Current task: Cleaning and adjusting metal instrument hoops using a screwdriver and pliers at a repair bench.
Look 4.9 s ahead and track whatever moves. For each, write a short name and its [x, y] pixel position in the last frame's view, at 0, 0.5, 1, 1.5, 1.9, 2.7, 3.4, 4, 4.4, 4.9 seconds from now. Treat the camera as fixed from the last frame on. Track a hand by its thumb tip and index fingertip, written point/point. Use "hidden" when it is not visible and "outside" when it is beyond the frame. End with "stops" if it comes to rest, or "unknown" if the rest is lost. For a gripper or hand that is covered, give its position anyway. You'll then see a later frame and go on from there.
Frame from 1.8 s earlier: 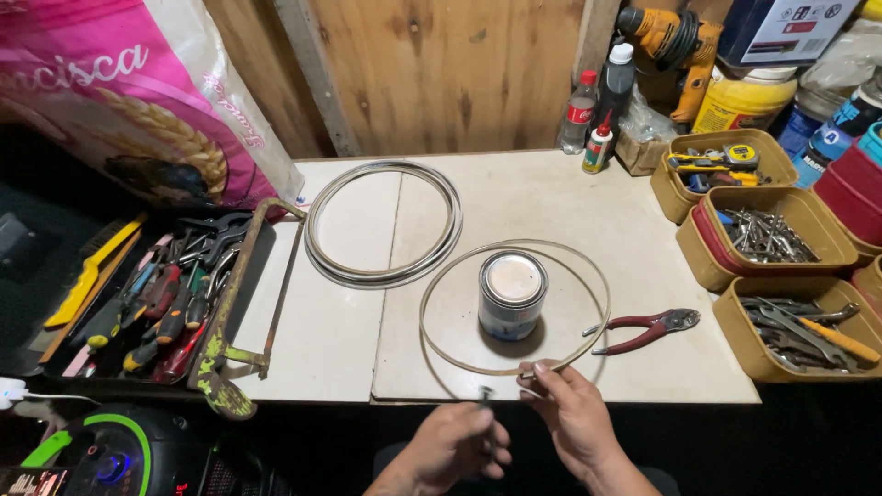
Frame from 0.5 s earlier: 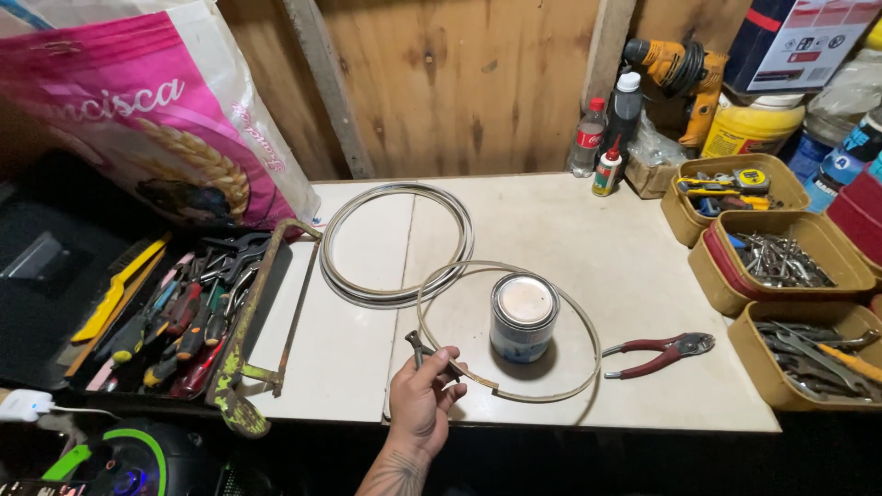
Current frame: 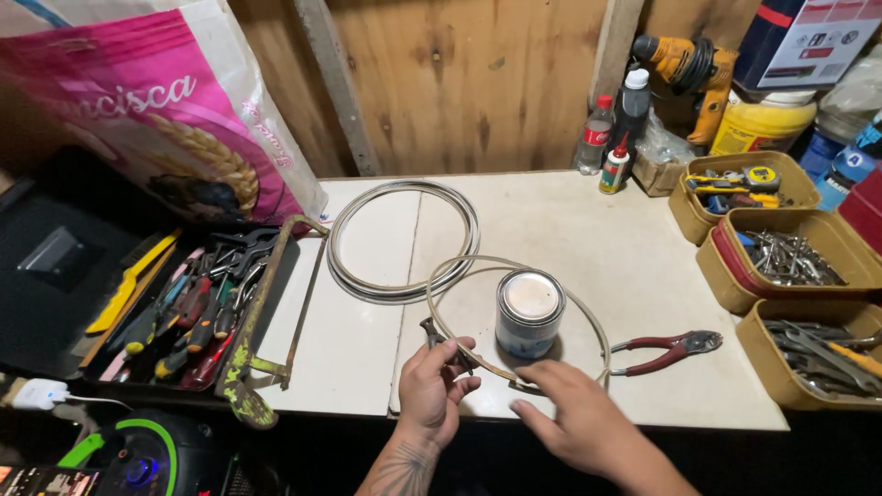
thin metal hoop: [518, 325] [525, 319] [541, 249] [540, 239] [541, 234] [549, 216] [537, 244] [534, 249] stops
small metal nippers: [438, 340] [437, 369] [483, 347] [482, 334] stops
left hand: [452, 341]/[468, 343] [461, 379]/[456, 390] [487, 372]/[499, 371] [478, 363]/[497, 349] [480, 363]/[498, 352] [488, 355]/[492, 356] [481, 365]/[490, 364] [481, 366]/[482, 371] [483, 361]/[479, 369] [486, 360]/[482, 368]
right hand: [514, 408]/[516, 373] [505, 366]/[509, 376] [508, 322]/[519, 323] [506, 320]/[516, 317] [505, 318]/[517, 319] [510, 314]/[517, 313] [508, 322]/[512, 318] stops

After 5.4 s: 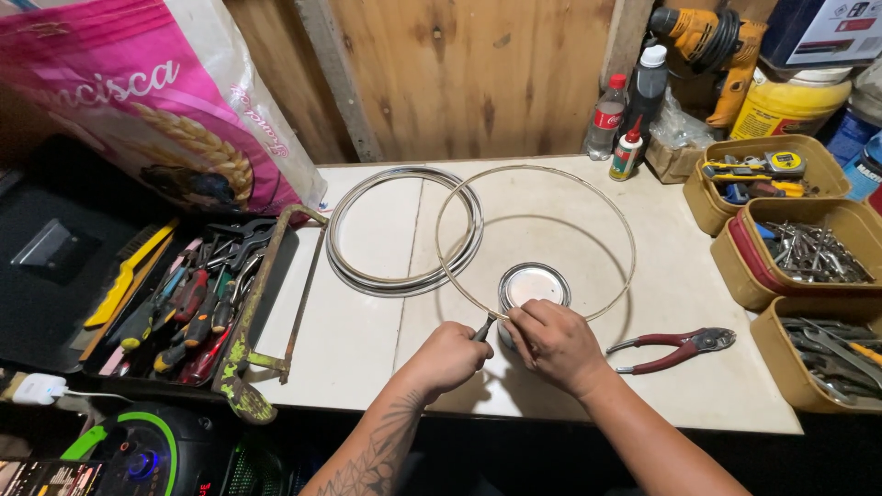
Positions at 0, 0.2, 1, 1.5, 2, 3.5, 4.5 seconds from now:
thin metal hoop: [536, 248] [536, 248] [536, 252] [561, 273] [550, 293] [504, 302] [512, 299]
small metal nippers: [484, 331] [485, 329] [483, 331] [500, 354] [496, 371] [482, 392] [476, 390]
left hand: [486, 359]/[481, 368] [485, 358]/[480, 367] [485, 356]/[483, 363] [502, 371]/[496, 374] [498, 401]/[489, 403] [489, 403]/[475, 414] [484, 410]/[480, 418]
right hand: [509, 324]/[512, 319] [509, 323]/[512, 319] [507, 325]/[509, 319] [467, 265]/[478, 263] [552, 302]/[556, 309] [503, 367]/[513, 387] [501, 369]/[507, 382]

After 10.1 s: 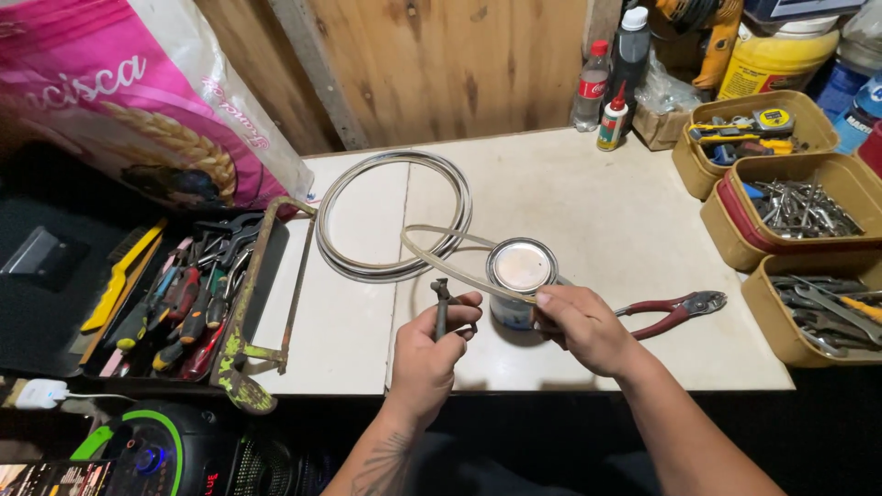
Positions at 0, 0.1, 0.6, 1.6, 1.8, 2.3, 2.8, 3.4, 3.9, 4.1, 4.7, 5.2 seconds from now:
thin metal hoop: [493, 270] [494, 271] [497, 291] [499, 288] [505, 286] [506, 292] [506, 294] [507, 296] [506, 293] [506, 289] [505, 304] [509, 296]
small metal nippers: [442, 310] [443, 311] [403, 304] [414, 304] [427, 344] [449, 367] [446, 364] [450, 365] [453, 370] [455, 370] [467, 389] [475, 391]
left hand: [461, 342]/[479, 318] [463, 340]/[478, 320] [437, 314]/[432, 310] [446, 317]/[440, 316] [435, 345]/[436, 354] [447, 396]/[462, 392] [453, 384]/[444, 400] [450, 388]/[443, 398] [454, 387]/[444, 401] [457, 388]/[447, 400] [466, 414]/[456, 418] [478, 412]/[472, 423]
right hand: [539, 295]/[555, 328] [540, 300]/[541, 332] [473, 373]/[455, 356] [488, 360]/[483, 367] [484, 352]/[480, 355] [482, 358]/[477, 358] [482, 357]/[477, 360] [480, 362]/[481, 367] [478, 356]/[479, 368] [481, 354]/[481, 367] [497, 350]/[495, 349] [419, 304]/[425, 330]

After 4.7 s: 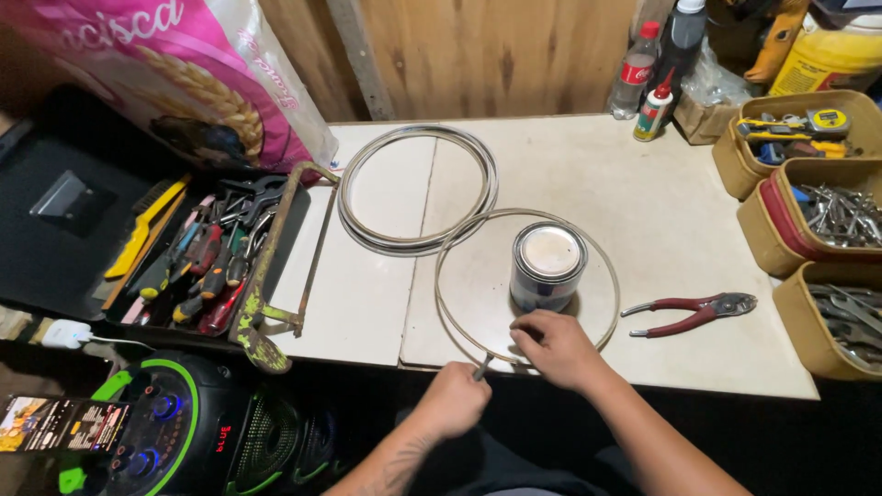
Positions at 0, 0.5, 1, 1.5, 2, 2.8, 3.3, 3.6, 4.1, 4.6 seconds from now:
thin metal hoop: [528, 288] [531, 280] [533, 279] [550, 282] stops
right hand: [515, 332]/[512, 332] [440, 281]/[444, 307] [441, 277]/[453, 305] [453, 269]/[461, 296] [454, 269]/[462, 294] [455, 271]/[464, 297] [452, 272]/[458, 298] [456, 262]/[465, 289] stops

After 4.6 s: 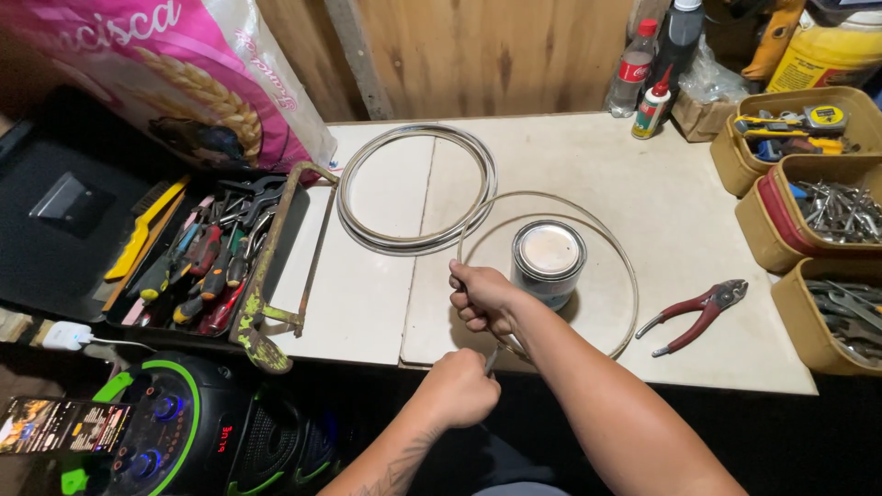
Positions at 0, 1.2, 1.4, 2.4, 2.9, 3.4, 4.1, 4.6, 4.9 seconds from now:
small metal nippers: [489, 362] [489, 364] [488, 366] [443, 343] [422, 294] [415, 287] stops
left hand: [489, 381]/[479, 391] [476, 385]/[472, 394] [475, 387]/[470, 396] [448, 361]/[450, 371] [442, 316]/[424, 296] [485, 341]/[493, 322] [495, 305]/[475, 284] [500, 303]/[491, 273] [498, 305]/[488, 273]
right hand: [451, 258]/[461, 285] [449, 263]/[458, 291] [450, 264]/[459, 292] [456, 269]/[460, 271] [623, 325]/[619, 320] [509, 356]/[513, 344] [536, 339]/[523, 337] [537, 339]/[526, 344] [533, 339]/[523, 346]

